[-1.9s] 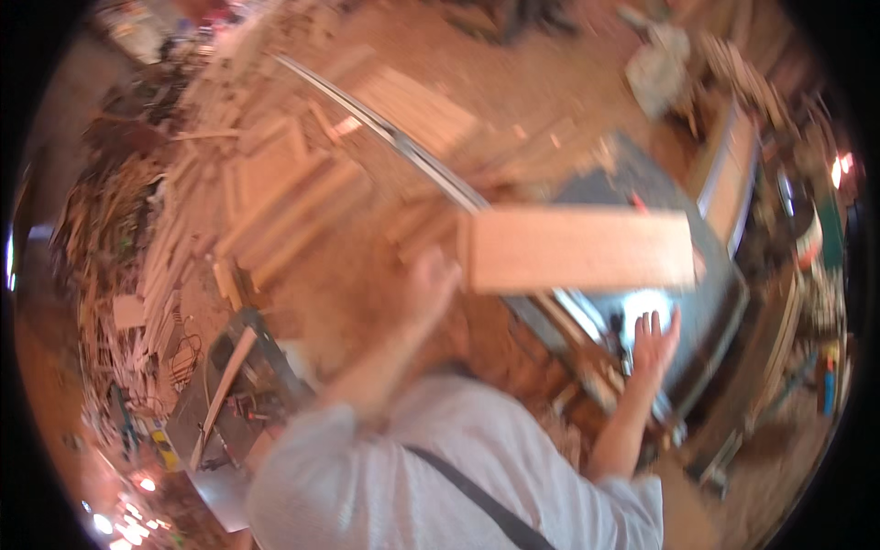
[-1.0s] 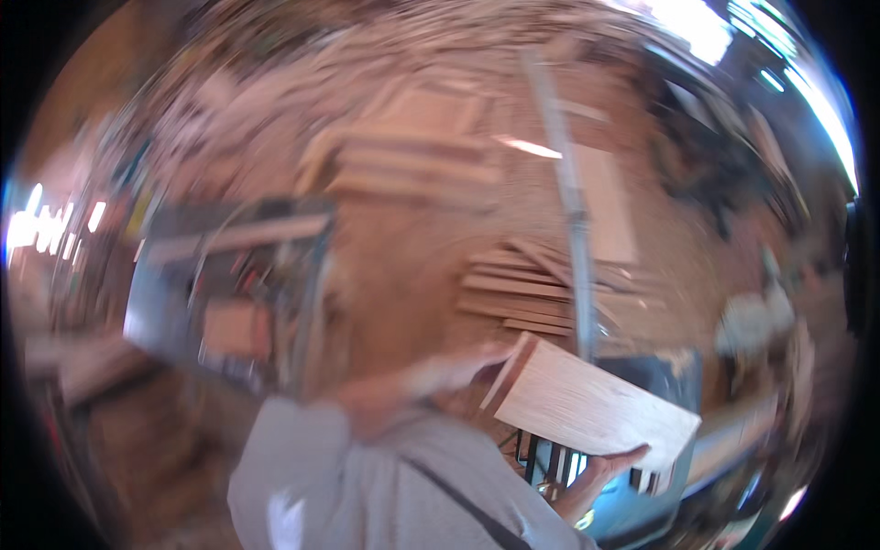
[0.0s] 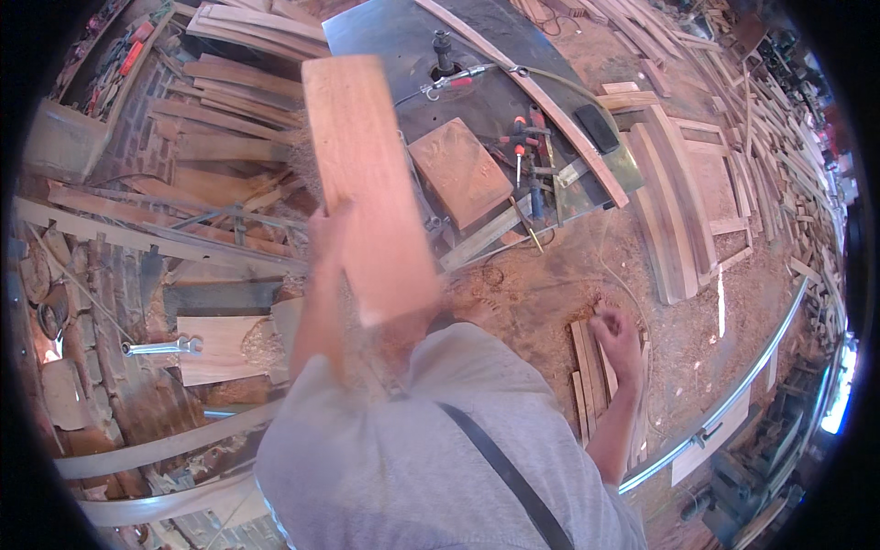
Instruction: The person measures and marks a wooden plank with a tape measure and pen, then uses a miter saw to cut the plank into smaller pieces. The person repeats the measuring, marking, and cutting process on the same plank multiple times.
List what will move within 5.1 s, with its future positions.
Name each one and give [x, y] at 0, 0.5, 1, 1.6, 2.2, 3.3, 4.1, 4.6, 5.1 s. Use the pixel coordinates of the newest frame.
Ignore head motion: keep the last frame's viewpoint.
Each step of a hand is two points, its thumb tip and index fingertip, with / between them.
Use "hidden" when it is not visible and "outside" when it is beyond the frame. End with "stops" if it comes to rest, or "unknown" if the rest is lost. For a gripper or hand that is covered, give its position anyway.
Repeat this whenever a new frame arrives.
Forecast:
wide wooden plank with a stepped end: [371, 190] [370, 150] [369, 139] [358, 117] hidden hidden hidden hidden hidden
wide flat wooden plank: [711, 439] [711, 439] [711, 439] [711, 439] [711, 439] [707, 447] [615, 529] [571, 538] [575, 534]
yellow tape measure: outside outside outside outside outside outside outside outside [430, 541]
left hand: [349, 197]/[348, 201] [348, 142]/[348, 154] [354, 134]/[346, 133] [348, 178]/[345, 157] [625, 383]/[640, 382] [728, 402]/[725, 398] [659, 492]/[656, 487] [616, 511]/[620, 506] [619, 518]/[625, 518]
right hand: [592, 324]/[601, 310] [566, 400]/[579, 403] [553, 385]/[565, 393] [539, 384]/[548, 386] [554, 408]/[559, 405] [680, 464]/[672, 452] outside/[547, 544] outside/[486, 544] [431, 535]/[425, 545]

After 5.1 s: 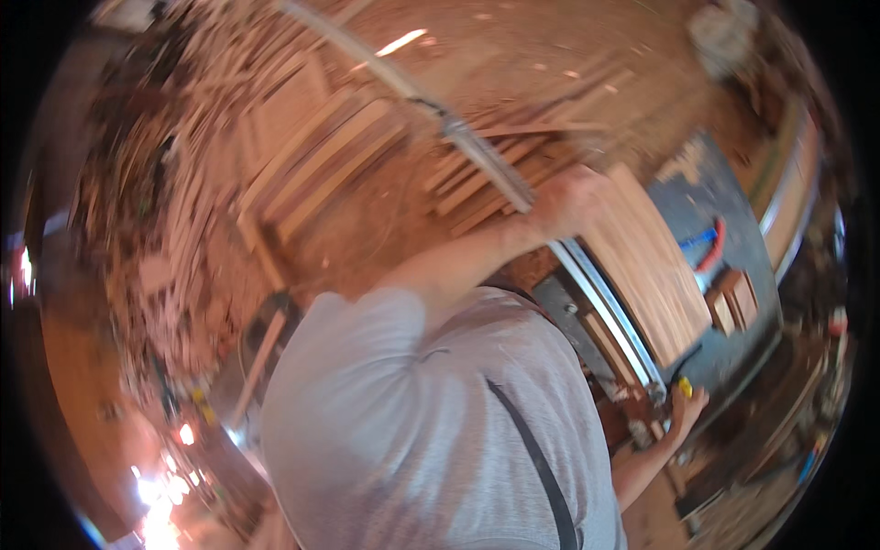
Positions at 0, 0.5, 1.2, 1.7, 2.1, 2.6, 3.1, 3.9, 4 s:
yellow tape measure: [685, 389] [751, 287] [247, 252] [230, 212] [214, 227] [224, 237] [234, 260] [258, 259] [258, 260]
left hand: [604, 199]/[605, 180] [507, 242]/[514, 233] [261, 257]/[265, 260] [221, 337]/[223, 330] [215, 300]/[218, 296] [202, 308]/[206, 311] [199, 320]/[203, 321] [195, 330]/[195, 323] [195, 328]/[194, 322]
right hand: [679, 385]/[697, 384] [768, 286]/[768, 273] [258, 256]/[255, 245] [238, 213]/[239, 211] [217, 231]/[219, 229] [228, 240]/[232, 237] [236, 253]/[240, 252] [258, 258]/[261, 260] [258, 259]/[262, 261]

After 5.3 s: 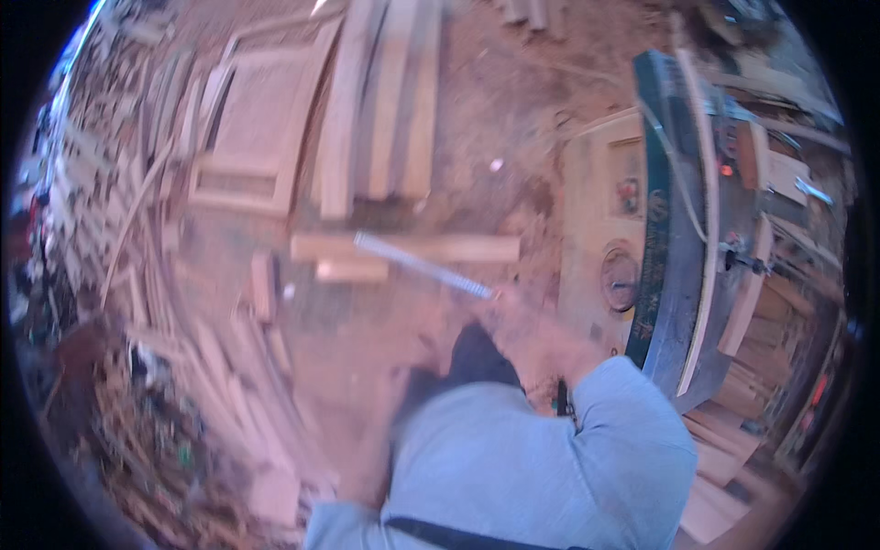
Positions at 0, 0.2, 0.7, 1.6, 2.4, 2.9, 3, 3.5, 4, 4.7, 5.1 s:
yellow tape measure: [498, 297] [492, 275] [411, 289] [361, 342] [558, 234] outside outside outside outside hidden hidden
thick wooden block with tenons: [352, 271] [352, 271] [352, 271] [335, 303] [450, 86] outside outside hidden hidden outside outside
left hand: [412, 375]/[407, 371] [405, 365]/[399, 360] [364, 408]/[360, 399] [326, 378]/[342, 382] [395, 89]/[425, 93] outside outside unknown
right hand: [488, 298]/[486, 299] [485, 283]/[488, 274] [406, 278]/[410, 277] [344, 326]/[343, 337] [545, 191]/[535, 200] outside outside outside outside unknown

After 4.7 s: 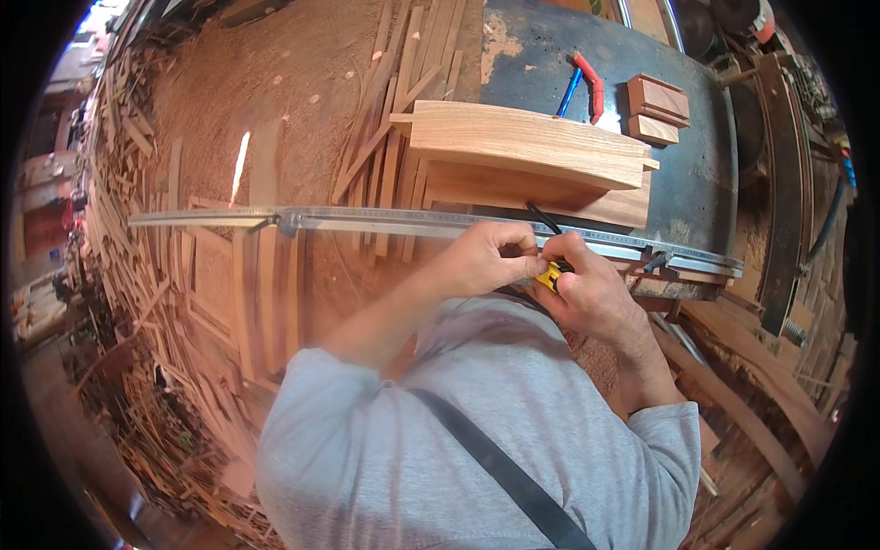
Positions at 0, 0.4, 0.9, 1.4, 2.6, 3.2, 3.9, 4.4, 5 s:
yellow tape measure: [551, 275] [703, 202] [697, 198] [696, 196] [700, 214] [680, 208] hidden hidden hidden
thick wooden block with tenons: [525, 146] [525, 146] [525, 146] [525, 146] [525, 146] [549, 143] [340, 424] [339, 427] [339, 448]
left hand: [538, 267]/[531, 267] [379, 118]/[383, 131] [392, 122]/[384, 136] [390, 123]/[387, 135] [501, 163]/[523, 84] [498, 234]/[432, 155] [332, 431]/[339, 424] [332, 430]/[340, 436] [341, 445]/[335, 461]
right hand: [541, 284]/[558, 281] [692, 195]/[701, 206] [690, 192]/[695, 197] [690, 190]/[695, 196] [694, 205]/[700, 208] [671, 200]/[680, 196] [665, 164]/[673, 164] [652, 160]/[658, 164] [661, 157]/[659, 154]

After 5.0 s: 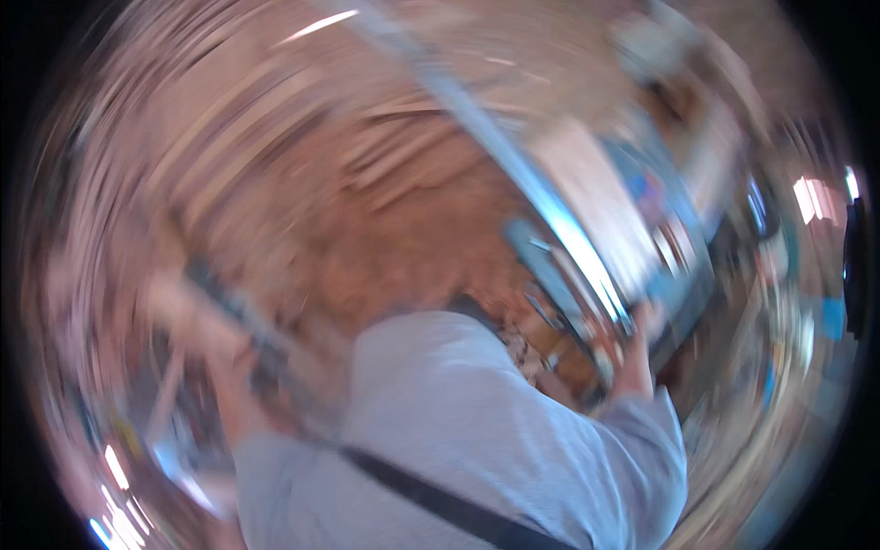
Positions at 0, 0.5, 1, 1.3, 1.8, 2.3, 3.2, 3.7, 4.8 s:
wide flat wooden plank: [594, 203] [594, 203] [594, 194] [596, 203] [631, 262] [637, 262] [631, 188] stops
yellow tape measure: hidden [688, 324] [569, 370] hidden hidden hidden [536, 382] [654, 346] [672, 287]
blue pen: [666, 185] [666, 185] [666, 185] [666, 185] [666, 185] [666, 185] [650, 175] [624, 192] [605, 110]
left hand: [199, 311]/[178, 322] [543, 102]/[535, 69] [581, 131]/[584, 103] [581, 138]/[589, 108] [619, 209]/[633, 175] [623, 202]/[633, 177] [633, 187]/[633, 165] [609, 206]/[603, 190] [590, 121]/[580, 121]
right hand: [641, 301]/[640, 299] [690, 310]/[688, 308] [585, 371]/[580, 371] [611, 383]/[608, 384] [647, 310]/[655, 318] [648, 311]/[645, 313] [535, 370]/[536, 383] [666, 338]/[664, 344] [666, 285]/[670, 284]

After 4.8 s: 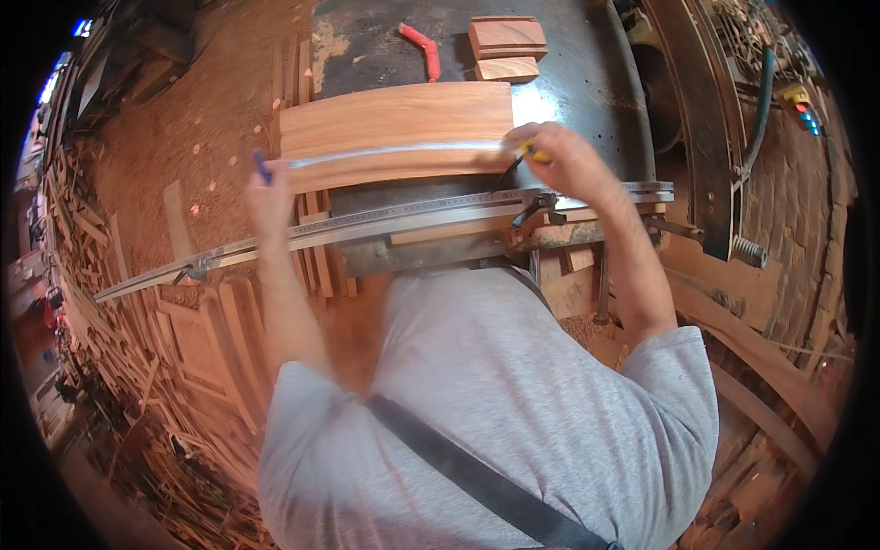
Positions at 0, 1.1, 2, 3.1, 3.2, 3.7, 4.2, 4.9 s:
yellow tape measure: [535, 151] [553, 140] [405, 168] [343, 443] [347, 441] [354, 441] [333, 458] [323, 461]
blue pen: [261, 168] [262, 168] [253, 359] [353, 476] [353, 477] [347, 483] [341, 485] [341, 494]
left hand: [285, 162]/[286, 168] [279, 156]/[276, 169] [250, 334]/[262, 326] [351, 466]/[354, 471] [351, 467]/[353, 473] [345, 476]/[344, 480] [339, 477]/[341, 472] [336, 484]/[337, 479]
right hand: [525, 158]/[529, 152] [541, 141]/[545, 135] [382, 178]/[382, 173] [348, 450]/[345, 442] [350, 448]/[348, 440] [340, 450]/[342, 443] [322, 468]/[321, 460] [326, 466]/[323, 458]

